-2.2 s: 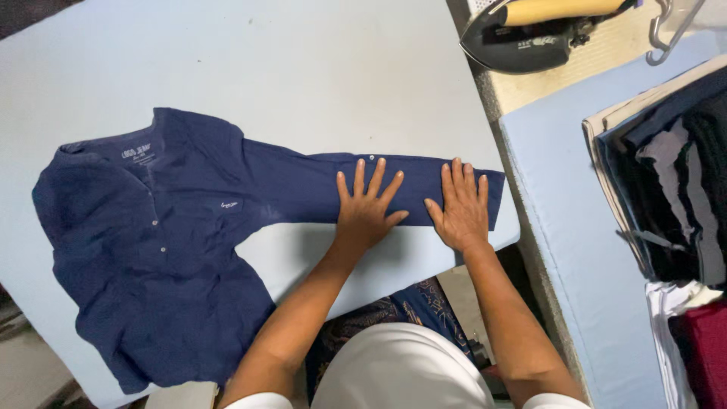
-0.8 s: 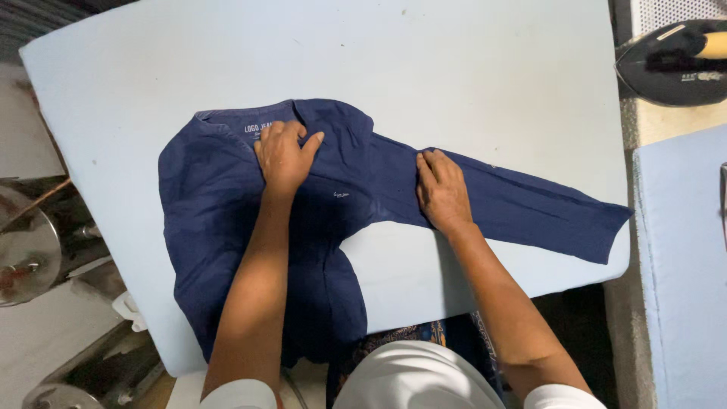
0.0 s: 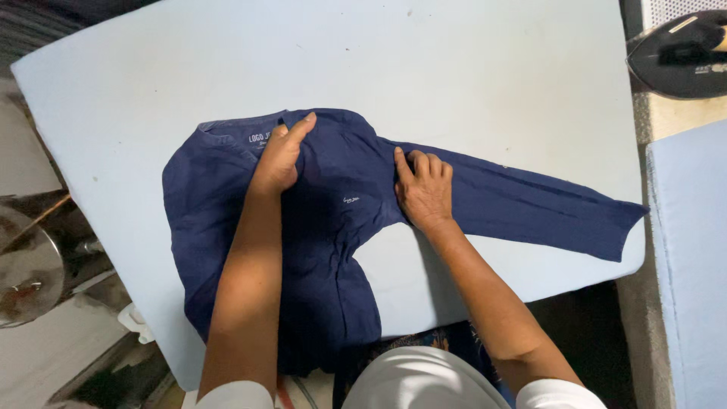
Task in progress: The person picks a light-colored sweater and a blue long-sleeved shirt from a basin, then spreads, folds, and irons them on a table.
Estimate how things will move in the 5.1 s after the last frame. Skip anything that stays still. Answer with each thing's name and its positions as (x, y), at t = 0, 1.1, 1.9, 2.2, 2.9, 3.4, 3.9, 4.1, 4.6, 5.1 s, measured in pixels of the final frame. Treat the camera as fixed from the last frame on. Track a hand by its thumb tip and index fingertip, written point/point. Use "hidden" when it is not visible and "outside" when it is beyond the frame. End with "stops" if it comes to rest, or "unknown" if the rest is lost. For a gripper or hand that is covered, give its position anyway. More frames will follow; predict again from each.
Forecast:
left hand: (311, 119)/(314, 133) (288, 140)/(274, 141) (281, 143)/(276, 141) (284, 140)/(275, 143) (369, 252)/(354, 231) (354, 249)/(342, 243) (474, 208)/(485, 187) (481, 219)/(494, 186) (517, 228)/(541, 200) (589, 235)/(618, 206)
right hand: (400, 177)/(396, 148) (375, 178)/(377, 139) (370, 140)/(373, 137) (378, 136)/(377, 130) (360, 158)/(354, 125) (367, 163)/(363, 132) (618, 215)/(651, 206) (615, 200)/(620, 204) (632, 233)/(634, 237) (616, 255)/(616, 255)

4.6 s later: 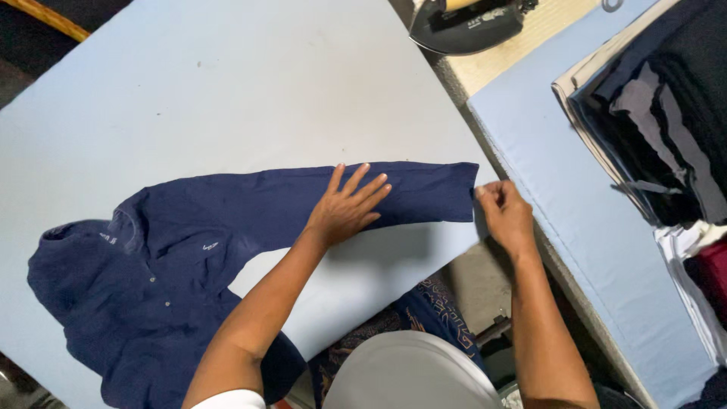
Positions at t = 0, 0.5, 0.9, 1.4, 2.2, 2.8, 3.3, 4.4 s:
navy blue long-sleeved shirt: (195, 273) (197, 268) (201, 275) (201, 275) (201, 275) (211, 274) (212, 272) (198, 276)
black steam iron with yellow handle: (468, 20) (468, 20) (468, 20) (477, 8) (422, 201) (326, 199) (284, 194) (289, 197)
left hand: (379, 217)/(388, 185) (445, 202)/(456, 168) (469, 204)/(472, 158) (401, 224)/(387, 188) (259, 167)/(249, 170) (171, 189)/(152, 184) (139, 199)/(132, 196) (113, 213)/(120, 226)
right hand: (479, 188)/(488, 189) (475, 212)/(479, 211) (516, 98)/(542, 51) (483, 11)/outside (414, 214)/(419, 197) (302, 211)/(305, 194) (249, 202)/(254, 185) (249, 201)/(259, 183)

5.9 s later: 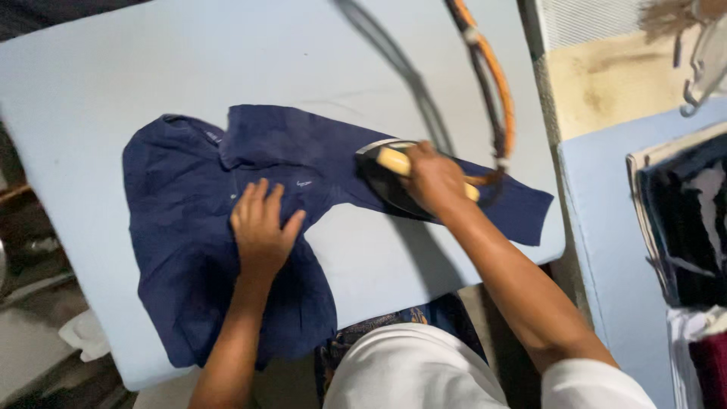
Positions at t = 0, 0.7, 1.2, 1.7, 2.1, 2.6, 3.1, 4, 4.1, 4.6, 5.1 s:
navy blue long-sleeved shirt: (273, 210) (273, 210) (273, 210) (273, 210) (273, 210) (273, 210) (278, 220) (263, 226) (262, 225) (249, 236) (286, 349)
black steam iron with yellow handle: (407, 177) (398, 195) (472, 202) (540, 215) (524, 226) (583, 140) (614, 103) (599, 98) stops
left hand: (301, 213)/(277, 186) (289, 231)/(283, 219) (292, 227)/(282, 219) (293, 226)/(283, 216) (295, 231)/(281, 221) (300, 229)/(282, 221) (303, 226)/(282, 215) (338, 183)/(343, 190) (345, 183)/(346, 196) (313, 163)/(297, 149) (350, 395)/(364, 378)
right hand: (405, 182)/(411, 161) (385, 194)/(394, 177) (465, 198)/(478, 184) (547, 208)/(568, 203) (520, 220)/(537, 208) (585, 122)/(605, 130) (628, 107)/(655, 96) (435, 308)/(418, 296) (436, 308)/(421, 298) (405, 270)/(395, 270) (335, 248)/(304, 212)

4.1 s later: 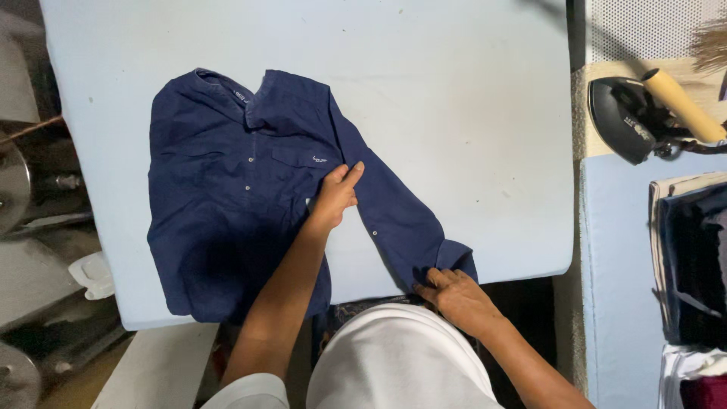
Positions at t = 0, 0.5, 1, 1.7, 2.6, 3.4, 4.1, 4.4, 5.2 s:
navy blue long-sleeved shirt: (276, 191) (262, 199) (280, 311) (329, 145) (308, 164) (303, 150) (295, 159) (299, 165) (315, 242)
left hand: (362, 163)/(361, 177) (335, 137)/(321, 121) (337, 354)/(353, 342) (153, 368)/(159, 348) (266, 259)/(253, 255) (255, 229)/(253, 223) (259, 218)/(256, 216) (259, 237)/(254, 236) (192, 218)/(199, 216)
right hand: (432, 299)/(419, 287) (409, 254)/(399, 254) (343, 224)/(319, 184) (482, 195)/(462, 180) (412, 216)/(419, 228) (403, 189)/(401, 191) (379, 195)/(380, 192) (379, 184)/(372, 145) (434, 214)/(428, 213)

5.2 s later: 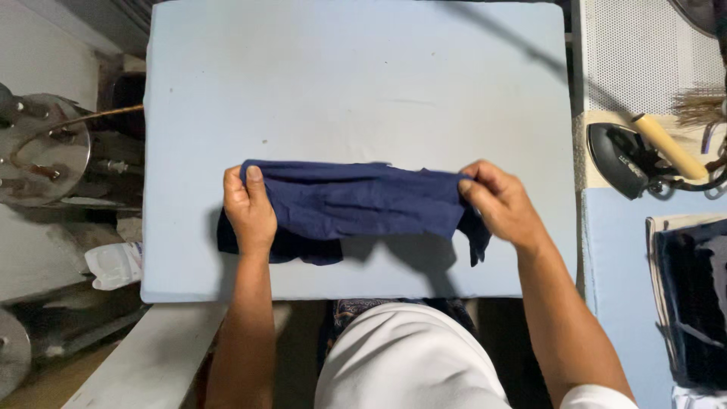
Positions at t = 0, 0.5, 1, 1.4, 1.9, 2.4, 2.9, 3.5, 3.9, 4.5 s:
navy blue long-sleeved shirt: (352, 204) (359, 195) (317, 164) (305, 149) (354, 169) (349, 164) (318, 157) (319, 162) (318, 161) (324, 182)
left hand: (254, 168)/(257, 171) (235, 180)/(241, 183) (227, 212)/(230, 214) (219, 196)/(226, 198) (322, 229)/(315, 225) (296, 229)/(294, 240) (242, 217)/(220, 206) (280, 251)/(252, 239) (258, 236)/(249, 240) (272, 252)/(255, 248)
right hand: (460, 183)/(454, 183) (454, 250)/(461, 249) (370, 153)/(371, 140) (447, 161)/(460, 139) (480, 201)/(486, 192) (454, 218)/(463, 204) (469, 233)/(473, 222) (532, 196)/(536, 196) (523, 189)/(527, 189) (553, 243)/(561, 235)

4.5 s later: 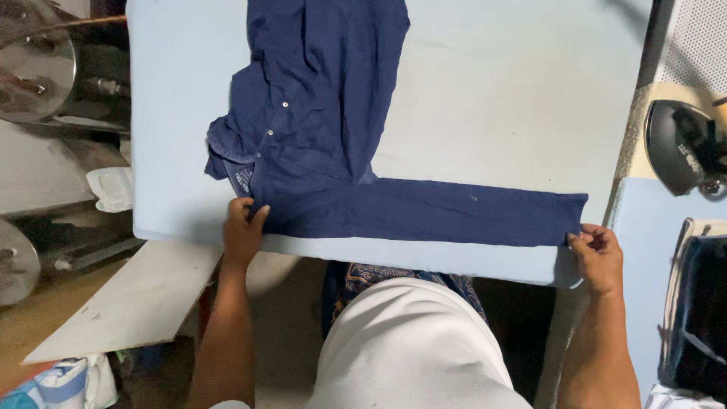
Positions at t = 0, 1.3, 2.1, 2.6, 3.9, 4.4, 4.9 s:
navy blue long-sleeved shirt: (329, 136) (337, 135) (337, 135) (337, 135) (327, 156) (321, 159) (321, 162)
left hand: (267, 208)/(249, 201) (435, 188)/(427, 177) (477, 221)/(473, 185) (393, 178)/(393, 161) (267, 235)/(263, 239) (264, 228)/(260, 237) (265, 229)/(262, 233)
right hand: (572, 235)/(583, 227) (470, 218)/(473, 198) (501, 177)/(508, 179) (531, 203)/(549, 178) (351, 233)/(355, 201) (344, 250)/(336, 241) (353, 259)/(344, 246)

